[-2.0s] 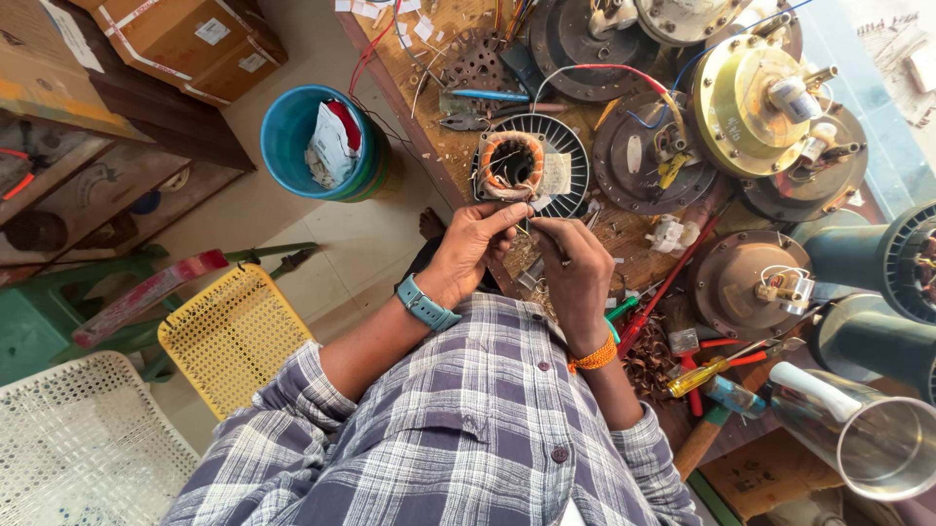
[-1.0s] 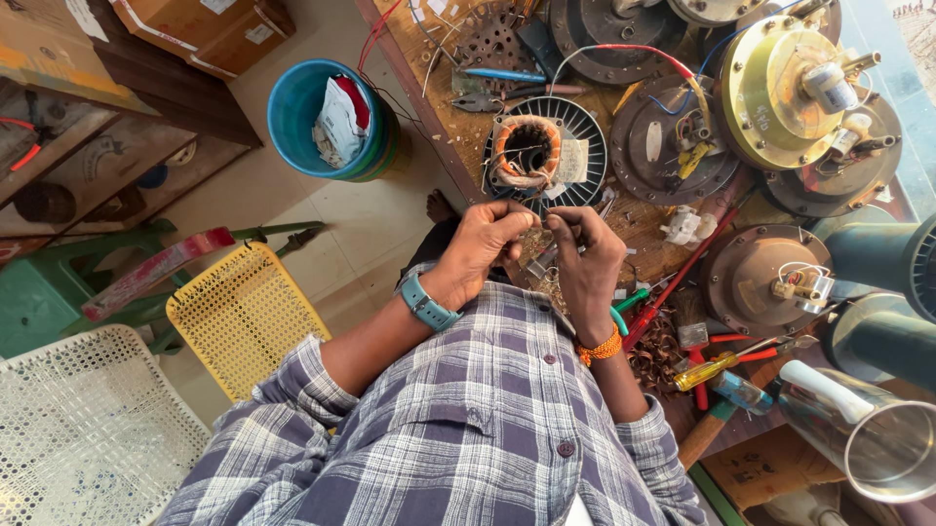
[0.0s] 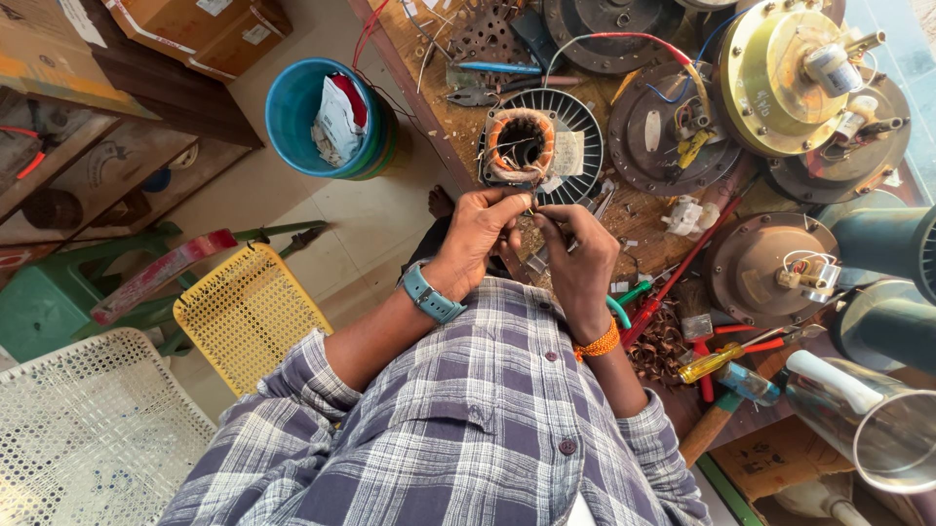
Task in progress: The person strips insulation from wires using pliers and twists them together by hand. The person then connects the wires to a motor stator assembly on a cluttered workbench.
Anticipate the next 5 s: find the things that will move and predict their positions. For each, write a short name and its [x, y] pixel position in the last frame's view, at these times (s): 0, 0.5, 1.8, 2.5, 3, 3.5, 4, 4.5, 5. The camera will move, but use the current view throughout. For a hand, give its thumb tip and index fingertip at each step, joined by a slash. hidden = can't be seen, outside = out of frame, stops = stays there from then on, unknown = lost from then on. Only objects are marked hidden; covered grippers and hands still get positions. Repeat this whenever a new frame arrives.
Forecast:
short red wire: hidden hidden hidden [538, 287] [538, 289] [540, 290] [543, 292] [548, 302] [544, 308]
left hand: [526, 196]/[530, 210] [528, 198]/[535, 206] [528, 203]/[532, 208] [525, 207]/[526, 211] [517, 201]/[531, 212] [520, 216]/[527, 221] [510, 225]/[508, 234] [409, 168]/[401, 192] [513, 249]/[516, 238]
right hand: [538, 214]/[542, 210] [539, 216]/[545, 213] [543, 220]/[543, 218] [549, 215]/[541, 227] [541, 221]/[535, 229] [544, 217]/[539, 227] [536, 225]/[531, 229] [543, 240]/[537, 246] [537, 245]/[530, 253]

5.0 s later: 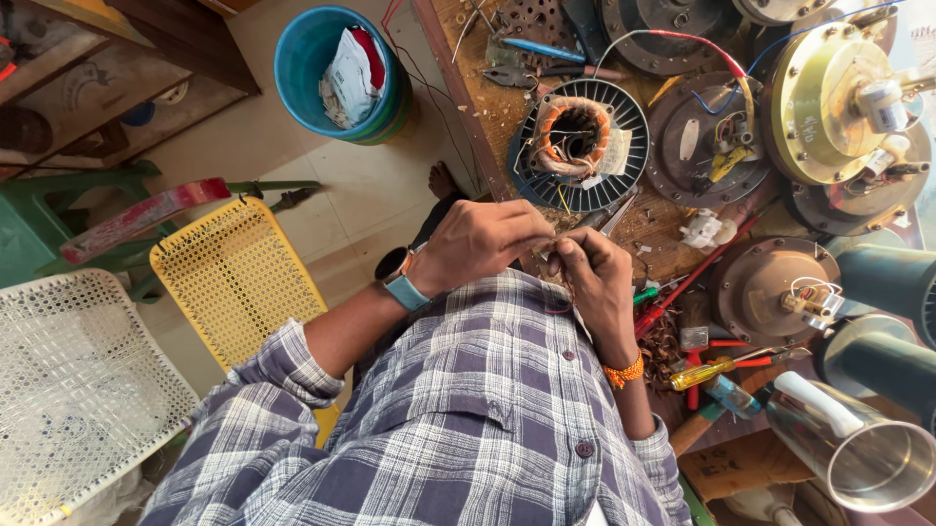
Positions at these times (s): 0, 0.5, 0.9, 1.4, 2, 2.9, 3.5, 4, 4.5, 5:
green-handled pliers: [634, 313] [634, 313] [634, 313] [634, 313] [634, 313] [621, 296] [613, 285] stops
short red wire: [563, 304] [578, 299] [580, 321] [574, 317] [609, 345] [588, 314] hidden hidden hidden hidden
left hand: [543, 241]/[548, 230] [494, 175]/[480, 217] [556, 260]/[566, 240] [536, 261]/[533, 249] [428, 143]/[430, 150] [571, 255]/[579, 239] [555, 215]/[558, 225] [570, 250]/[577, 235] [563, 240]/[574, 243] [562, 237]/[568, 243]
right hand: [562, 240]/[551, 247] [589, 244]/[591, 245] [572, 258]/[562, 262] [560, 258]/[552, 263] [629, 268]/[619, 274] [596, 260]/[587, 264] [582, 259]/[593, 256] stops

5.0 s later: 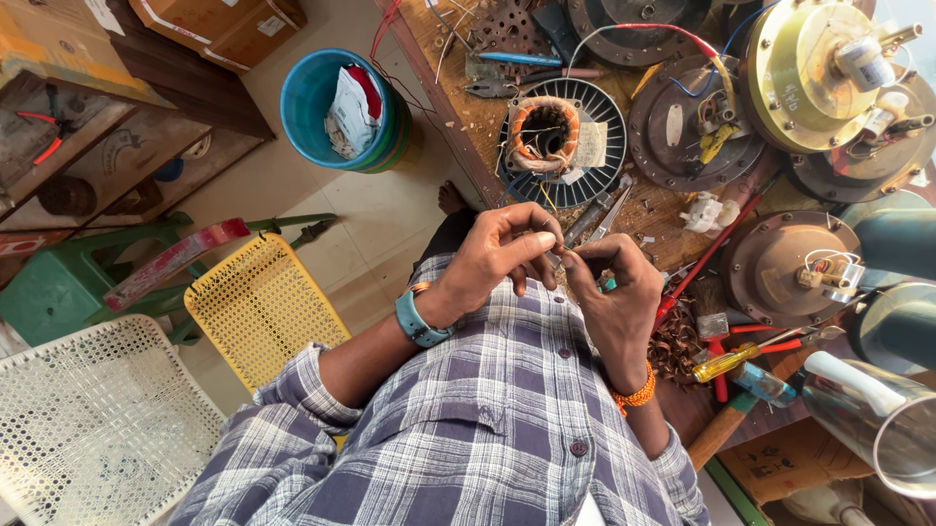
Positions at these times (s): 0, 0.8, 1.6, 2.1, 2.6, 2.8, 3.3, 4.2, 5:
green-handled pliers: [608, 282] hidden [624, 289] [608, 301] [724, 319] stops
short red wire: hidden hidden hidden hidden [597, 326] [592, 295] [542, 200] hidden hidden
left hand: [545, 237]/[553, 242] [563, 260]/[574, 235] [471, 209]/[466, 195] [555, 263]/[572, 238] [595, 284]/[609, 275] [578, 226]/[582, 228] [536, 133]/[545, 126] [561, 156]/[565, 152] [583, 234]/[613, 211]
right hand: [567, 256]/[577, 257] [581, 258]/[588, 259] [590, 264]/[595, 272] [628, 258]/[617, 264] [603, 281]/[590, 287] [653, 277]/[621, 276] [682, 321]/[670, 312] [647, 317]/[639, 309] [652, 254]/[683, 254]

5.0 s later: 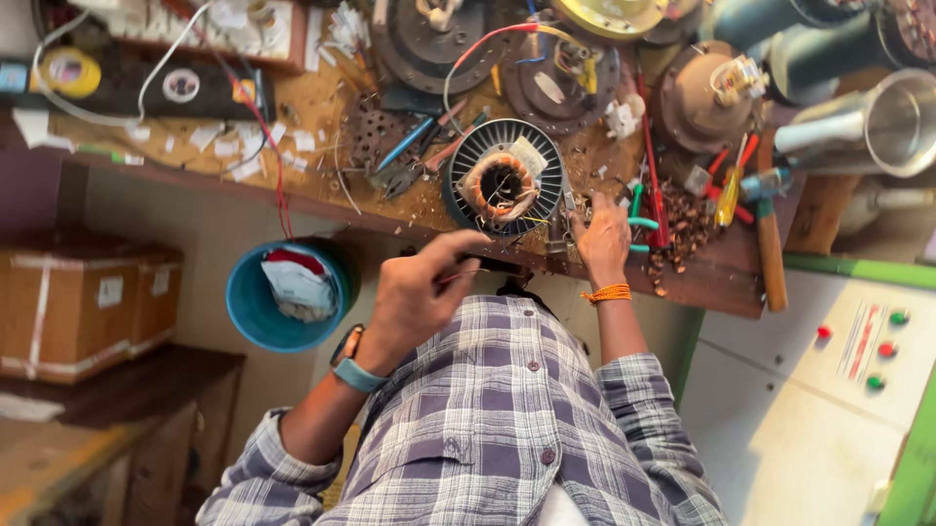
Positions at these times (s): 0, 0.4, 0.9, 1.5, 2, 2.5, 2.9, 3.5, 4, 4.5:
steel scissors: [569, 202] [569, 202] [569, 202] [569, 202] [569, 202] [604, 156] [688, 177] [650, 189] [515, 142] [449, 151]
left hand: [475, 267]/[479, 236] [504, 231]/[501, 212] [507, 226]/[503, 215] [524, 223]/[522, 209] [529, 226]/[526, 215] [535, 215]/[515, 176] [506, 196]/[487, 174] [469, 201]/[459, 195] [462, 199]/[453, 195] [446, 207]/[444, 202]
right hand: [575, 216]/[595, 198] [575, 187]/[586, 158] [538, 179]/[543, 164] [561, 180]/[564, 176] [611, 185]/[614, 185] [591, 194]/[597, 166] [658, 199]/[662, 185] [648, 190]/[646, 171] [540, 195]/[535, 187] [477, 206]/[468, 187]

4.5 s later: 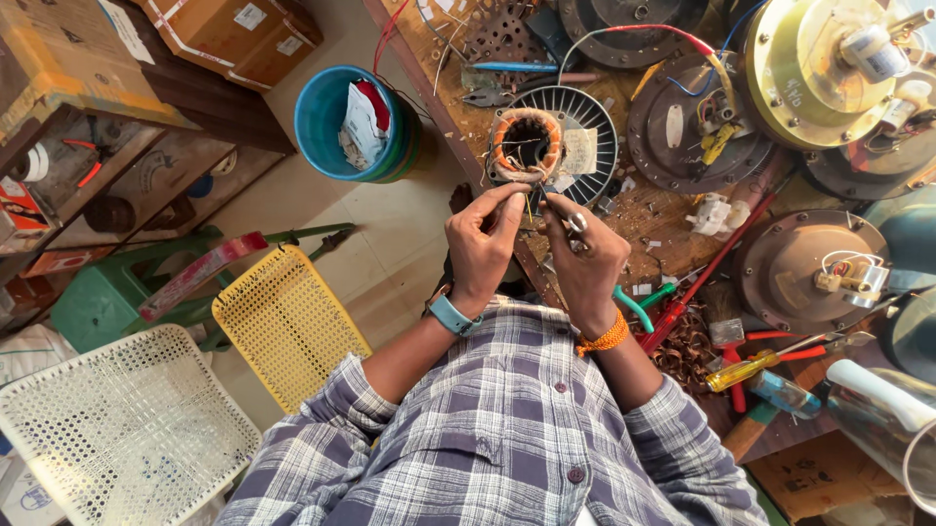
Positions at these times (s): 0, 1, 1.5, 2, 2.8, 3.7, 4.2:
left hand: [519, 195]/[521, 187] [506, 211]/[517, 193] [526, 213]/[535, 188] [526, 211]/[534, 184] [532, 210]/[537, 177] [521, 228]/[529, 195] [529, 231]/[539, 194]

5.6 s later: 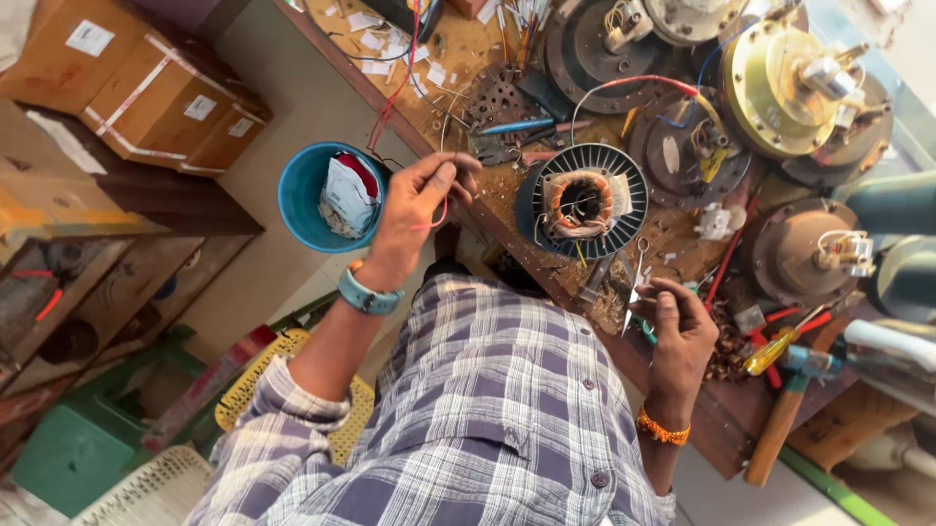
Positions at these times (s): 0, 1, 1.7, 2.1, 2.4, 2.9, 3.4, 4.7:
steel scissors: [636, 285] [669, 273] [669, 273] [669, 273] [669, 273] [680, 265] [685, 229] [644, 225]
short red wire: [440, 215] [494, 234] hidden hidden hidden hidden [567, 302] [580, 298]
left hand: [450, 166]/[474, 169] [517, 194]/[527, 174] [608, 239]/[609, 232] [599, 231]/[601, 221] [605, 270]/[629, 248] [580, 255]/[597, 281] [543, 246]/[582, 261] [558, 251]/[587, 243]
right hand: [664, 292]/[654, 279] [617, 283]/[616, 269] [624, 282]/[627, 281] [682, 299]/[683, 299] [666, 297]/[670, 291] [657, 287]/[684, 260] [677, 247]/[687, 228] [652, 239]/[643, 223]

